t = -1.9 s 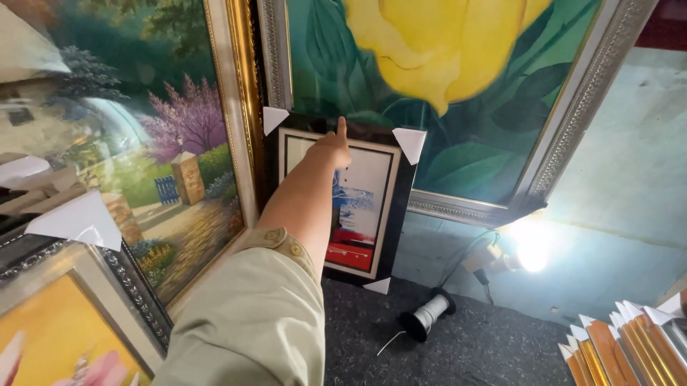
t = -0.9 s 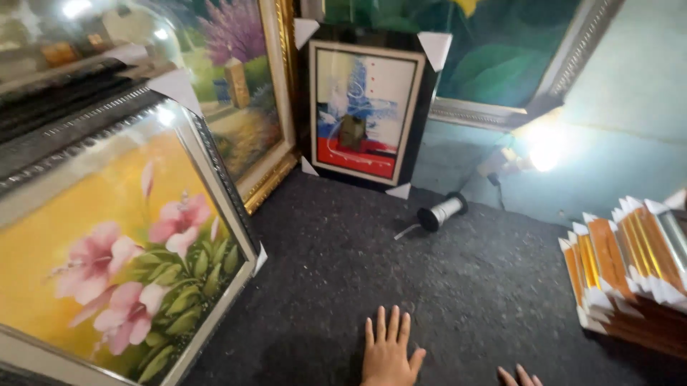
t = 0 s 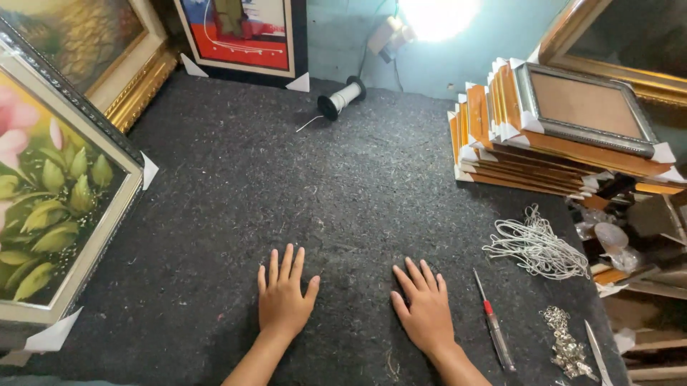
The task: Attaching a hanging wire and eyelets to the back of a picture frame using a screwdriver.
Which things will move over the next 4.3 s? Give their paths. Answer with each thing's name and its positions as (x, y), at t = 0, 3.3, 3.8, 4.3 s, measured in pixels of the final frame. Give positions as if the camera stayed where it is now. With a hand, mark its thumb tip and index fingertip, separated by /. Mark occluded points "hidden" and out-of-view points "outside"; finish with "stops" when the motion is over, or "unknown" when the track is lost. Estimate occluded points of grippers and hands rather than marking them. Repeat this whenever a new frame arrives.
silver-framed pink flower painting: (48, 193) (91, 130) (348, 107) (349, 203)
left hand: (317, 278)/(302, 250) (5, 38)/outside (308, 124)/(307, 107) (336, 283)/(355, 250)

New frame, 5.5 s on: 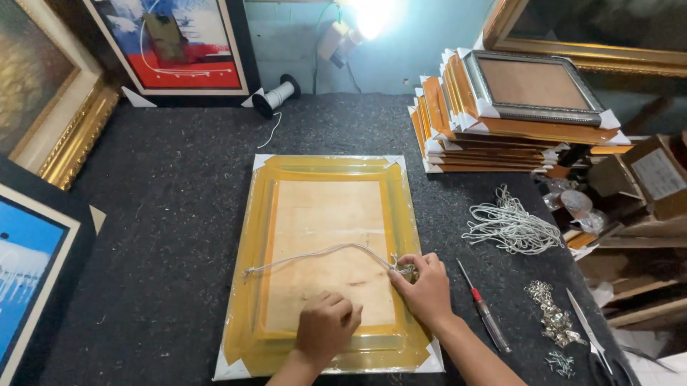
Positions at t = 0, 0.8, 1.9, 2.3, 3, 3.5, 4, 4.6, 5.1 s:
white hanging cord: (333, 249) (354, 252) (362, 254) (356, 257) (364, 254) (367, 255) (376, 257) (371, 263) (376, 263)
left hand: (357, 308)/(347, 320) (396, 271)/(395, 272) (395, 273)/(393, 271) (394, 274)/(392, 273) (385, 275)/(382, 267) (397, 276)/(391, 266) (400, 275)/(382, 277) (399, 275)/(398, 271) (404, 273)/(404, 268)
right hand: (393, 270)/(400, 265) (408, 270)/(403, 274) (406, 271)/(404, 274) (406, 272)/(405, 274) (402, 278)/(408, 275) (413, 268)/(416, 270) (457, 258)/(458, 259) (412, 276)/(416, 264) (414, 277)/(418, 264)

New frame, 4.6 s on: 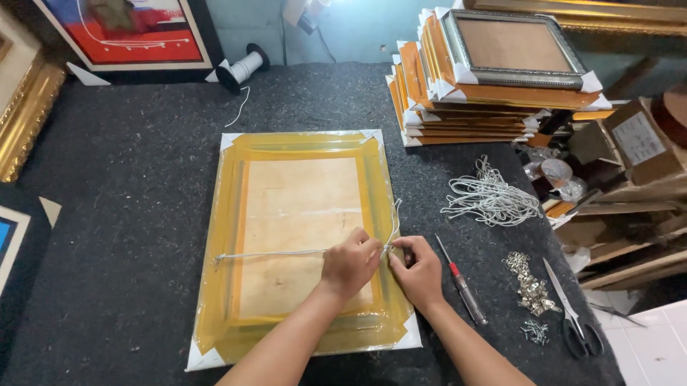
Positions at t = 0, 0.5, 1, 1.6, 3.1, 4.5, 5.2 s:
white hanging cord: (320, 252) (323, 260) (321, 261) (320, 262) (322, 286) (326, 251) (288, 253)
left hand: (377, 254)/(376, 250) (382, 252)/(382, 247) (377, 255)/(375, 243) (379, 250)/(376, 254) (379, 286)/(378, 291) (286, 310)/(281, 284) (219, 339)/(218, 300)
right hand: (390, 255)/(394, 243) (392, 256)/(396, 243) (390, 255)/(394, 244) (387, 258)/(387, 240) (419, 244)/(419, 225) (341, 288)/(338, 279) (206, 260)/(208, 258)

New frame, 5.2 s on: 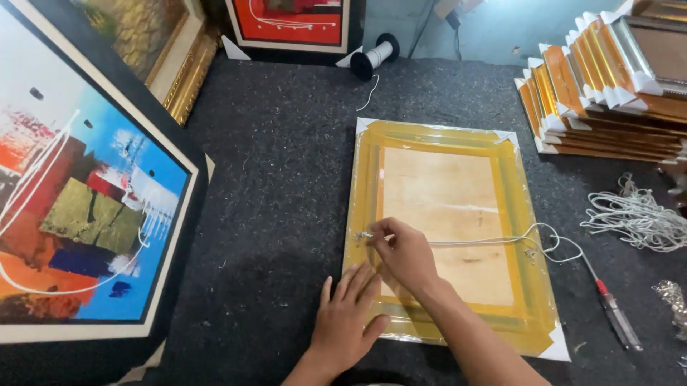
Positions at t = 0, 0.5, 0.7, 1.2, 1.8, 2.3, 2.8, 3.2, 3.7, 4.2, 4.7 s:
white hanging cord: (462, 242) (453, 237) (454, 238) (456, 238) (458, 239) (459, 240) (449, 247) (407, 221) (440, 247) (487, 249) (558, 275)
left hand: (389, 313)/(381, 276) (359, 274)/(360, 251) (358, 274)/(360, 251) (359, 275)/(360, 253) (359, 277)/(362, 253) (359, 278)/(362, 251) (359, 277)/(360, 249) (360, 277)/(362, 249) (367, 282)/(361, 251) (453, 283)/(449, 244) (534, 287)/(533, 276)
right hand: (376, 236)/(374, 234) (367, 236)/(370, 228) (367, 236)/(374, 231) (371, 234)/(386, 237) (362, 227)/(375, 224) (363, 238)/(368, 228) (375, 231)/(390, 231) (449, 217)/(463, 211) (531, 271)/(541, 256) (609, 275)/(618, 261) outside

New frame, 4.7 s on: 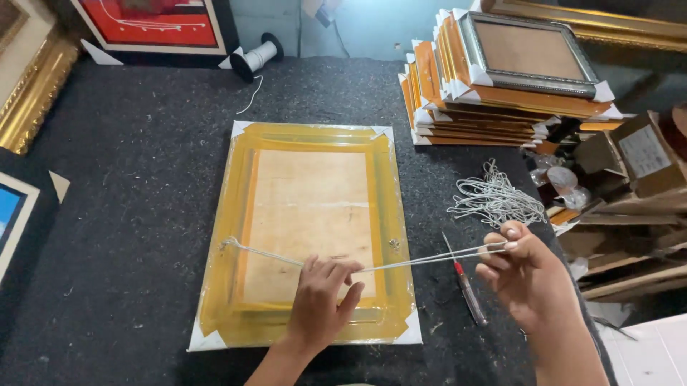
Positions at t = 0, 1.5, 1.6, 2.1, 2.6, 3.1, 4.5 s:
white hanging cord: (376, 268) (342, 246) (339, 242) (374, 264) (391, 265) (380, 274) (365, 271)
left hand: (360, 282)/(361, 271) (266, 236)/(266, 232) (254, 231)/(252, 228) (333, 249)/(318, 222) (376, 275)/(360, 258) (378, 289)/(372, 255) (368, 263)/(355, 266)
right hand: (505, 257)/(519, 243) (395, 252)/(391, 274) (398, 247)/(400, 268) (426, 225)/(426, 244) (404, 236)/(396, 249) (368, 280)/(378, 264) (376, 276)/(376, 257)

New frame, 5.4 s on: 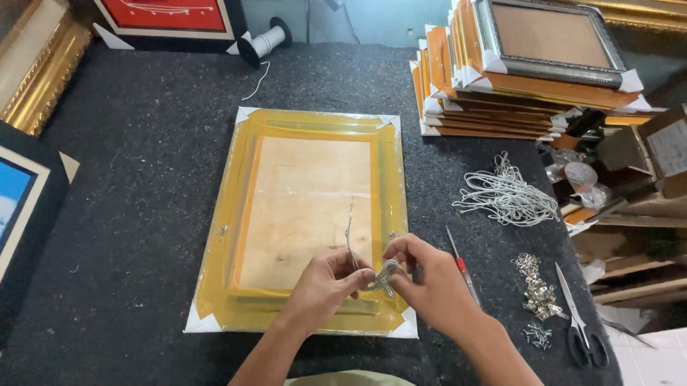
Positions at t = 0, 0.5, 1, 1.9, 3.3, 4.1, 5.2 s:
white hanging cord: (378, 274) (363, 264) (368, 258) (446, 235) (589, 187) (566, 218) hidden
left hand: (377, 271)/(373, 276) (364, 261)/(352, 254) (352, 255)/(340, 248) (300, 262)/(298, 262) (413, 258)/(414, 259) (413, 240)/(441, 280) (394, 263)/(388, 234)
right hand: (396, 275)/(390, 264) (385, 274)/(371, 261) (382, 261)/(383, 272) (459, 248)/(453, 244) (622, 193)/(609, 182) (604, 210)/(581, 198) (440, 271)/(438, 257)

